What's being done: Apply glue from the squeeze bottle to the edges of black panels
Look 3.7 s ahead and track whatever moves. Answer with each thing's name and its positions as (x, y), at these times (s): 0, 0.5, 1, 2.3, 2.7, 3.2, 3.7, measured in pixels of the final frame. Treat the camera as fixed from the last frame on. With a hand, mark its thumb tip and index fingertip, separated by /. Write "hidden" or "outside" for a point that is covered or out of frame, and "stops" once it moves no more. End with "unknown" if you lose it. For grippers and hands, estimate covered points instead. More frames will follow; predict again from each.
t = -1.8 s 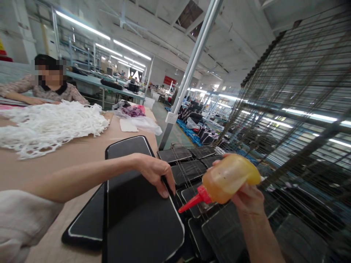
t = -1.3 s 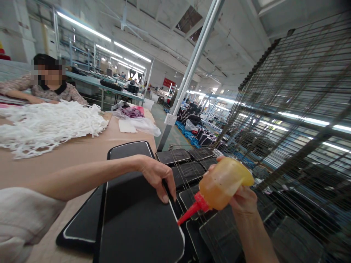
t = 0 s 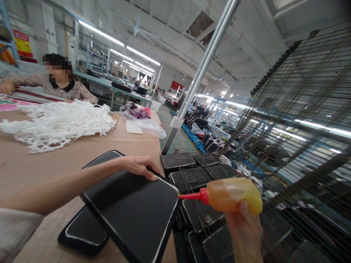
glue squeeze bottle with red nozzle: (230, 196) (224, 200) (220, 204) (222, 210) (217, 207) (210, 203) (206, 202)
black panel with white edge line: (131, 203) (123, 206) (122, 208) (117, 210) (119, 210) (118, 214) (127, 211)
left hand: (161, 183)/(161, 187) (155, 181)/(158, 186) (151, 180)/(155, 184) (147, 171)/(149, 176) (147, 172)/(147, 178) (147, 171)/(145, 176) (150, 169)/(148, 174)
right hand: (241, 198)/(248, 185) (235, 203)/(239, 192) (229, 209)/(234, 195) (218, 217)/(233, 208) (220, 211)/(229, 206) (213, 208)/(221, 199) (205, 209)/(214, 204)

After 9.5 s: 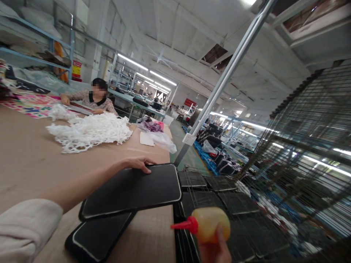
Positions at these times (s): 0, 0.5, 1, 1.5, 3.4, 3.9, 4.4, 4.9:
glue squeeze bottle with red nozzle: (208, 224) (217, 205) (219, 216) (222, 215) (203, 224) (197, 228) (196, 204) (178, 221)
black panel with white edge line: (134, 191) (124, 196) (125, 206) (128, 213) (146, 207) (144, 199) (143, 213) (147, 207)
left hand: (151, 175)/(158, 167) (145, 179)/(156, 175) (146, 182)/(153, 177) (147, 185)/(154, 179) (155, 178)/(157, 178) (152, 174)/(152, 175) (152, 182)/(154, 179) (154, 181)/(162, 177)
right hand: (217, 224)/(209, 218) (224, 206)/(226, 197) (227, 219)/(233, 216) (228, 217)/(237, 218) (207, 231)/(210, 223) (199, 233)/(208, 226) (202, 201)/(204, 198) (190, 215)/(195, 209)

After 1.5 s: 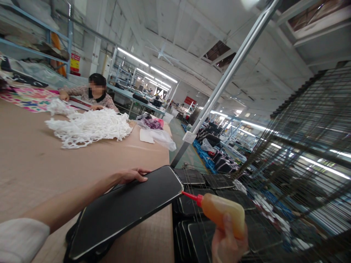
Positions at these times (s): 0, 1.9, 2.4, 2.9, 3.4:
glue squeeze bottle with red nozzle: (221, 213) (202, 220) (196, 224) (195, 201) (178, 217)
black panel with white edge line: (129, 208) (146, 202) (145, 195) (143, 208) (148, 203)
left hand: (148, 181)/(155, 175) (156, 175)/(157, 175) (153, 171)/(153, 172) (152, 178)/(154, 176) (154, 178)/(163, 174)
right hand: (228, 214)/(236, 215) (206, 227)/(209, 219) (198, 229)/(207, 222) (202, 198)/(204, 195) (190, 211)/(195, 205)

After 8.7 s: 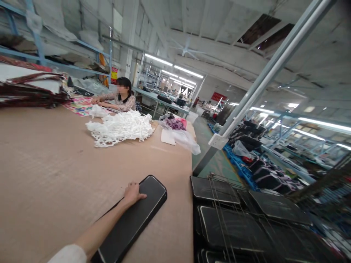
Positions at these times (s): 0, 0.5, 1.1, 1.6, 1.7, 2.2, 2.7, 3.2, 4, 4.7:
black panel with white edge line: (132, 218) (143, 230) hidden hidden hidden hidden outside outside outside (116, 245)
left hand: (144, 196)/(139, 188) (176, 201)/(172, 203) outside outside outside outside/(168, 257) (172, 227)/(162, 219) (170, 218)/(161, 213) (168, 208)/(157, 204) (167, 196)/(156, 196)

